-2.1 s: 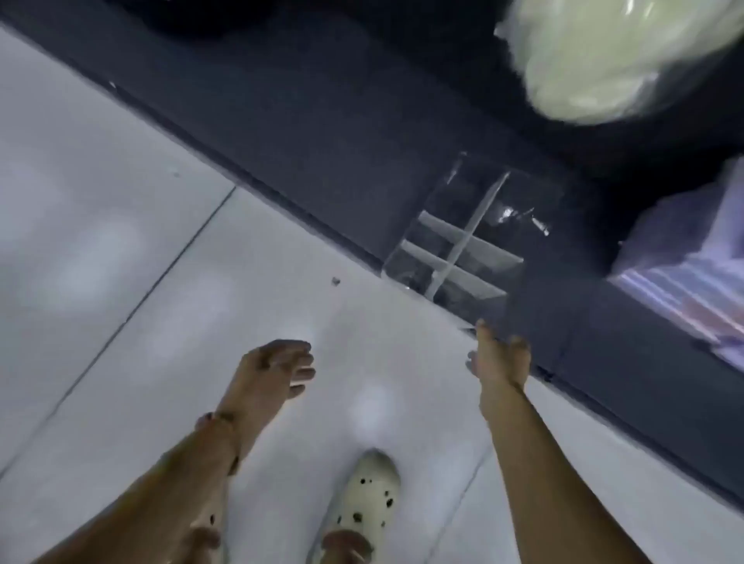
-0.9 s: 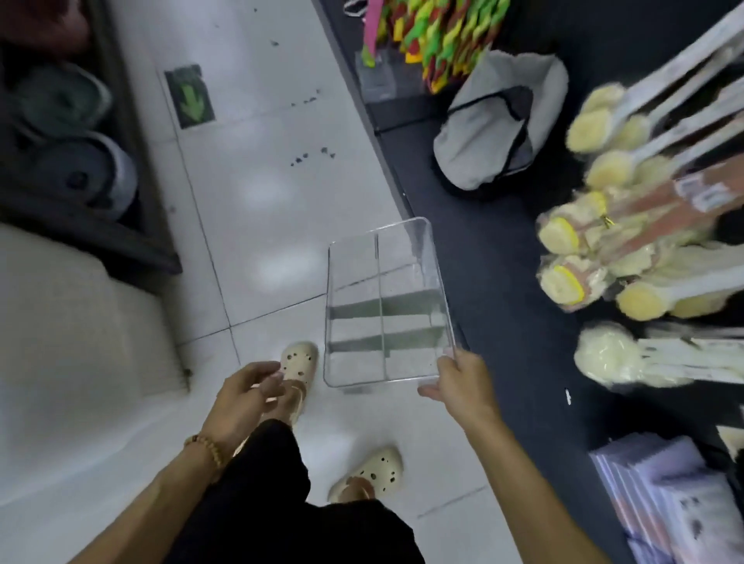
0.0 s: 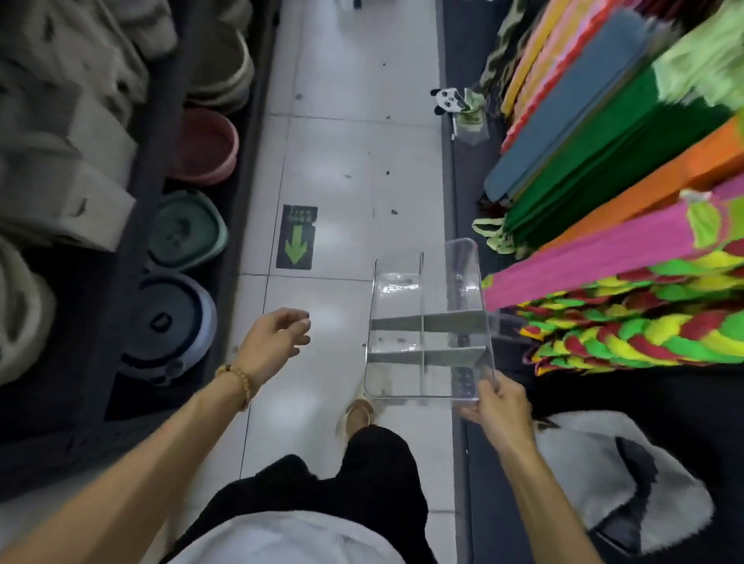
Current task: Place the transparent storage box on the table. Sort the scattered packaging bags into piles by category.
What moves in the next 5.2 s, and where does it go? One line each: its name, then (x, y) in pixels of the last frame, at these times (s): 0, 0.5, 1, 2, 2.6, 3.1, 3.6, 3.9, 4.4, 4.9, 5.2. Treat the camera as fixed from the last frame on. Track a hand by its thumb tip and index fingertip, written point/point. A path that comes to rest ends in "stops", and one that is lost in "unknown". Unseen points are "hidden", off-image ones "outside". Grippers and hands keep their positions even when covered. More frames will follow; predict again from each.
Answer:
transparent storage box with dividers: (427, 323) (337, 68) outside outside outside outside outside outside outside stops
left hand: (305, 318)/(310, 314) (267, 127)/(270, 131) outside outside outside outside outside outside outside outside outside
right hand: (477, 382)/(458, 381) (387, 81)/(385, 91) outside outside outside outside outside outside outside outside outside

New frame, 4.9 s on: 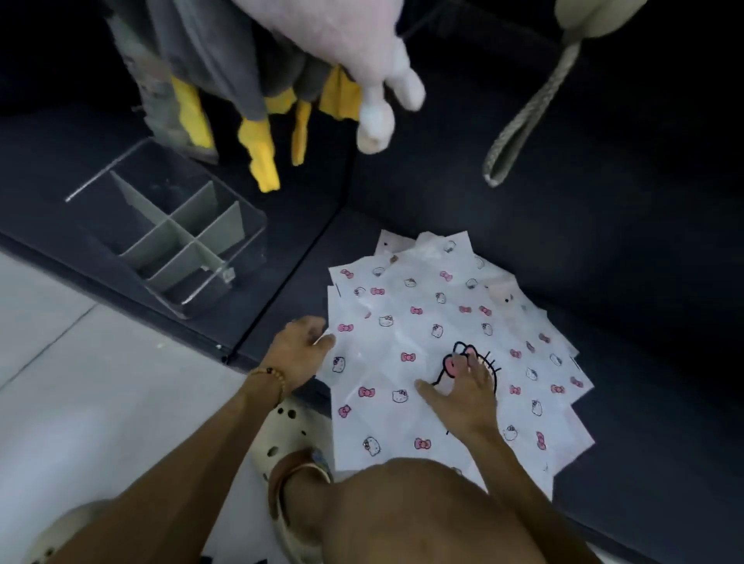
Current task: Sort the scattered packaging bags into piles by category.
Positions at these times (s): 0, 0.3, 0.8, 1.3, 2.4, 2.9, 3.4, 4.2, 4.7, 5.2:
white Hello Kitty bag: (436, 366) (435, 362) (380, 355) (368, 365) (297, 385) (298, 377) (289, 399) hidden hidden hidden
white Hello Kitty bag: hidden hidden (472, 347) (472, 347) (472, 347) (476, 354) (372, 363) (351, 390) (611, 443) (728, 511)
left hand: (332, 338)/(328, 334) (370, 348)/(341, 324) (298, 317)/(297, 324) (304, 350)/(297, 350) (223, 332)/(228, 331) (214, 331)/(223, 327) (250, 316)/(276, 326) (282, 373)/(281, 327) (514, 425)/(513, 391) (618, 474)/(633, 450)
right hand: (417, 380)/(455, 352) (410, 391)/(420, 363) (338, 448)/(354, 350) (323, 371)/(342, 339) (409, 362)/(402, 349) (461, 345)/(457, 344) (344, 338)/(339, 350) (427, 361)/(427, 357) (702, 462)/(698, 444) (650, 500)/(665, 482)

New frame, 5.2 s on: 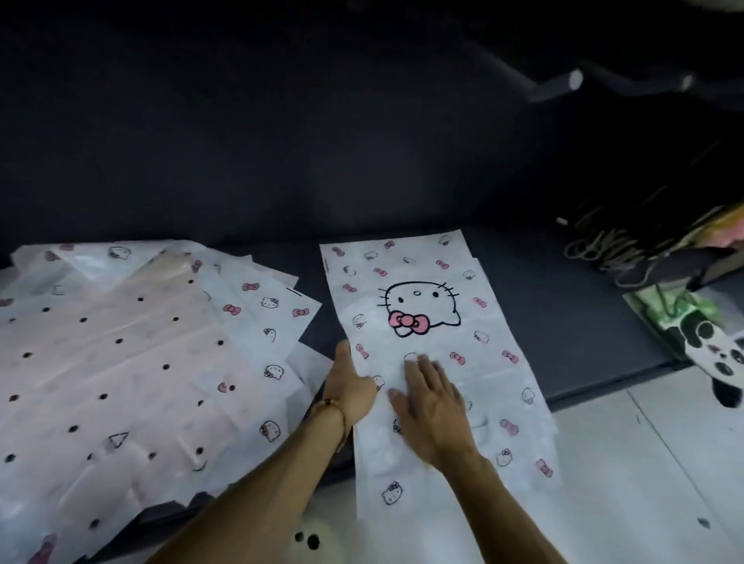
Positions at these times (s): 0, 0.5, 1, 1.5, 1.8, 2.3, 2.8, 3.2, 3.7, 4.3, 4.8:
white Hello Kitty bag: (436, 355) (459, 339) (405, 331) stops
stack of small pink polka-dot bags: (110, 372) (110, 372) (110, 372) (93, 406) (41, 442) (55, 484) (21, 504) outside outside outside outside
left hand: (364, 380)/(366, 346) (381, 350)/(371, 335) (9, 495)/(15, 474) outside outside (22, 513)/(11, 492) (22, 498)/(20, 469) outside outside outside outside
right hand: (394, 386)/(410, 354) (426, 346)/(432, 333) (192, 382)/(197, 368) (126, 410)/(118, 405) (73, 473)/(49, 476) (124, 406)/(210, 375) (53, 468)/(54, 445) outside (86, 470)/(50, 451) outside outside

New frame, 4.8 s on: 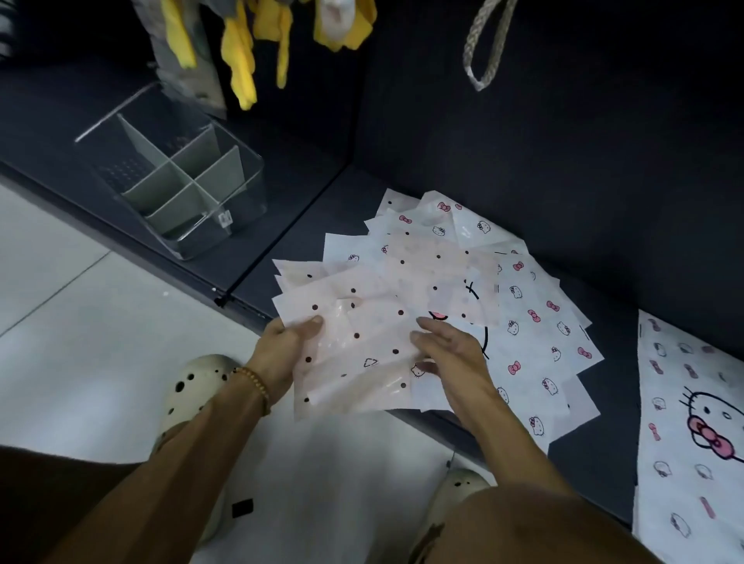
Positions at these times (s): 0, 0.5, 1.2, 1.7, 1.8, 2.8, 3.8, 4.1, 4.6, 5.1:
stack of small pink polka-dot bags: (346, 340) (323, 339) (327, 341) (339, 327) (340, 304) (284, 262) (254, 253) stops
white Hello Kitty bag: (500, 326) (500, 326) (500, 326) (500, 326) (500, 326) (500, 326) (453, 358) (438, 368) (370, 354) (357, 348)
white Hello Kitty bag: hidden hidden hidden hidden hidden hidden hidden (523, 282) (523, 282) (502, 321)
left hand: (321, 320)/(323, 315) (298, 318)/(298, 312) (280, 295)/(307, 308) (315, 328)/(318, 305) (309, 313)/(307, 297) (290, 274)/(284, 246) (416, 339)/(397, 261) (384, 317)/(400, 318) (283, 294)/(288, 301) (264, 295)/(276, 298)
right hand: (409, 337)/(412, 319) (387, 298)/(421, 273) (395, 350)/(361, 353) (361, 306)/(361, 300) (365, 290)/(367, 283) (339, 317)/(357, 278) (515, 375)/(553, 381) (501, 370)/(512, 359) (474, 342)/(477, 327) (467, 335)/(467, 341)

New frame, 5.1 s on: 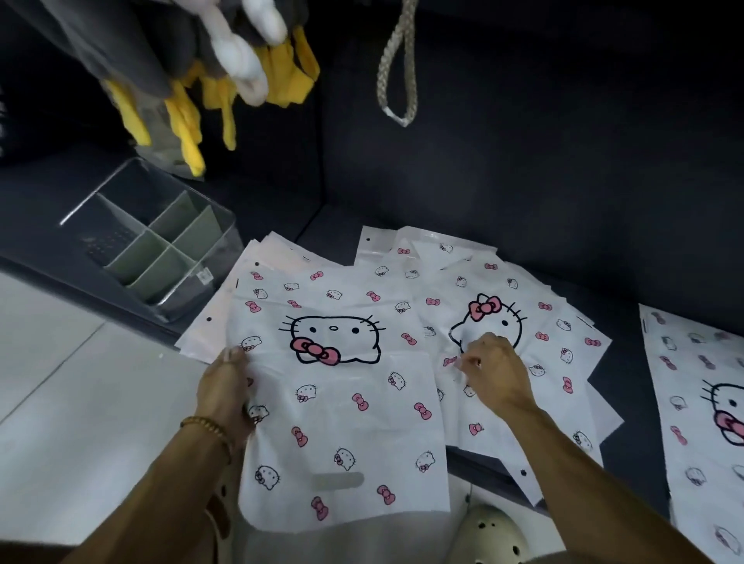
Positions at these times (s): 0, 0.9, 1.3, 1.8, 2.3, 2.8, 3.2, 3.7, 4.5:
white Hello Kitty bag: (494, 337) (359, 393) (312, 385) (332, 390) hidden hidden hidden hidden hidden
white Hello Kitty bag: hidden (494, 354) (494, 354) (487, 345) (360, 411) (368, 411) (458, 404) outside outside
left hand: (244, 347)/(256, 349) (292, 386)/(297, 365) (233, 387)/(241, 368) (257, 385)/(264, 361) (281, 332)/(306, 345) (306, 400)/(295, 358) (379, 377)/(383, 331) (654, 463)/(664, 424) (673, 455)/(665, 435)
right hand: (461, 357)/(463, 362) (369, 364)/(362, 348) (449, 379)/(448, 358) (530, 286)/(513, 286) (355, 346)/(348, 358) (423, 365)/(452, 361) (531, 362)/(531, 345) outside (690, 487)/(707, 468)

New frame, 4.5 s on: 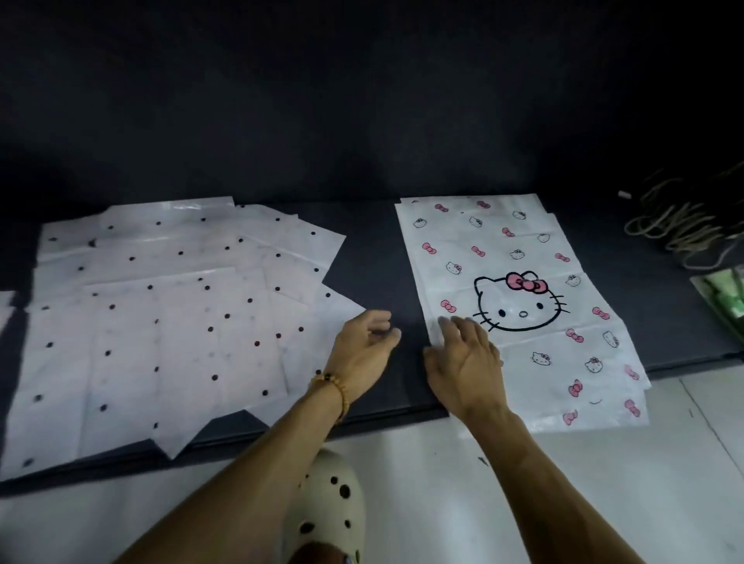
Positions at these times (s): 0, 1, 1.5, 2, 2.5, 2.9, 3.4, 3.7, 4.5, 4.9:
white Hello Kitty bag: (521, 308) (335, 318) stops
large pale pink polka-dot bag: (169, 349) (104, 377) (63, 448) outside (37, 464) hidden hidden hidden hidden hidden
large pale pink polka-dot bag: hidden hidden (204, 323) (188, 340) (80, 334) (87, 404) (109, 396) (101, 410) hidden hidden
large pale pink polka-dot bag: hidden hidden hidden hidden (11, 304) (11, 304) (80, 313) outside outside outside
large pale pink polka-dot bag: hidden hidden hidden hidden hidden hidden hidden (242, 411) (242, 411) (198, 344)
left hand: (398, 330)/(395, 315) (125, 368)/(56, 299) (5, 418)/outside outside outside outside/(1, 408) (13, 430)/(36, 416) (20, 442)/(42, 413) (40, 430)/(48, 419) (19, 444)/(24, 430)
right hand: (428, 347)/(440, 323) (179, 331)/(159, 340) (176, 304)/(173, 278) (168, 332)/(173, 334) (103, 329)/(98, 344) (177, 341)/(223, 297) (245, 299)/(248, 288) (217, 258)/(206, 269) (245, 318)/(288, 269) (287, 281)/(294, 274)

